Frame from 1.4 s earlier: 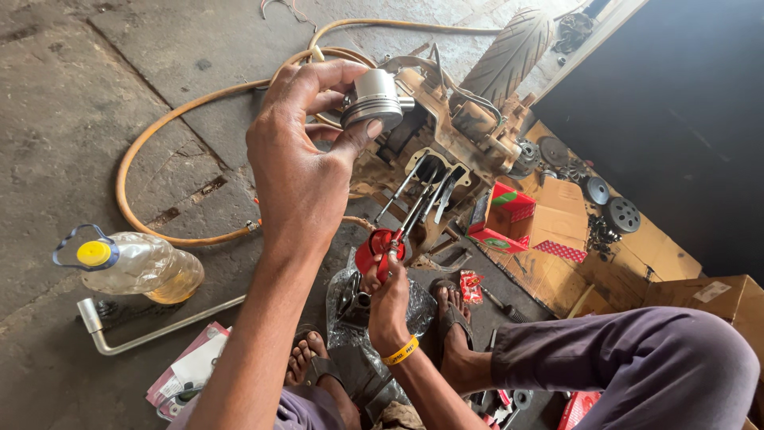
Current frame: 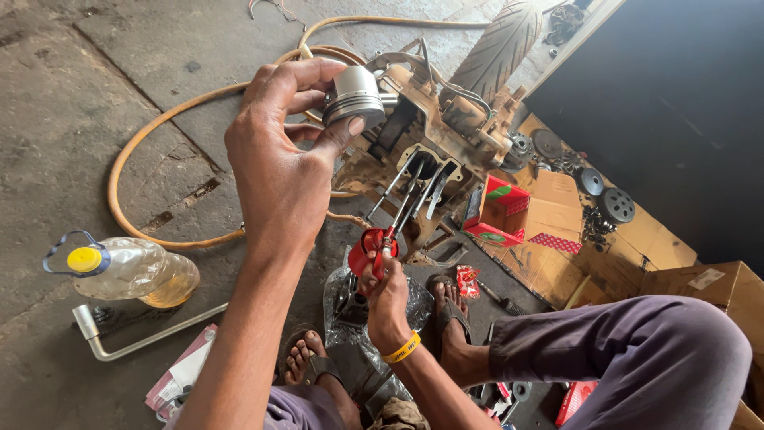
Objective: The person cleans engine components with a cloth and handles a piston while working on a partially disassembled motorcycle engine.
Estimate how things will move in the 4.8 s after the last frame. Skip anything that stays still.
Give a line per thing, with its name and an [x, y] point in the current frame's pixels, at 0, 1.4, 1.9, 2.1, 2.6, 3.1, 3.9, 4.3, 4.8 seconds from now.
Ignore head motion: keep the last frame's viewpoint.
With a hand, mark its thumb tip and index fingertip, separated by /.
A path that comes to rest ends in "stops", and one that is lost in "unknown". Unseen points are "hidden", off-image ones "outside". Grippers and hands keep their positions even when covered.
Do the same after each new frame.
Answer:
silver piston with pin: [355, 99] [357, 99] [356, 95] [357, 94] [356, 96] [352, 97] [331, 99] [336, 97] [342, 103]
red oil can with long spout: [374, 252] [378, 249] [378, 298] [378, 307] [379, 254] [372, 340] [284, 298] [291, 297] [291, 297]
left hand: [360, 123]/[345, 72] [363, 121]/[348, 72] [362, 119]/[346, 69] [364, 119]/[346, 69] [362, 119]/[348, 70] [355, 120]/[338, 71] [337, 122]/[320, 71] [342, 123]/[324, 68] [349, 128]/[332, 76]
right hand: [388, 255]/[371, 259] [389, 252]/[372, 254] [390, 306]/[372, 308] [390, 320]/[373, 320] [397, 258]/[376, 261] [388, 356]/[372, 353] [293, 313]/[286, 317] [391, 271]/[378, 259] [419, 207]/[400, 197]

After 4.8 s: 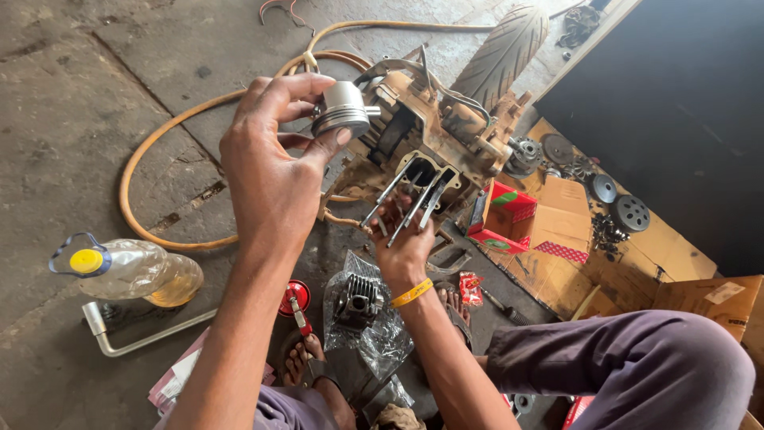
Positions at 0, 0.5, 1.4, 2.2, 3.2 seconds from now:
silver piston with pin: [341, 111] [346, 112] [350, 115] [339, 108] [338, 204]
left hand: [348, 135]/[331, 86] [351, 134]/[339, 88] [355, 136]/[345, 90] [344, 130]/[329, 84] [337, 212]/[339, 183]
right hand: [423, 211]/[404, 202] [430, 206]/[408, 199] [432, 204]/[404, 200] [425, 284]/[419, 276] [373, 405]/[377, 399]

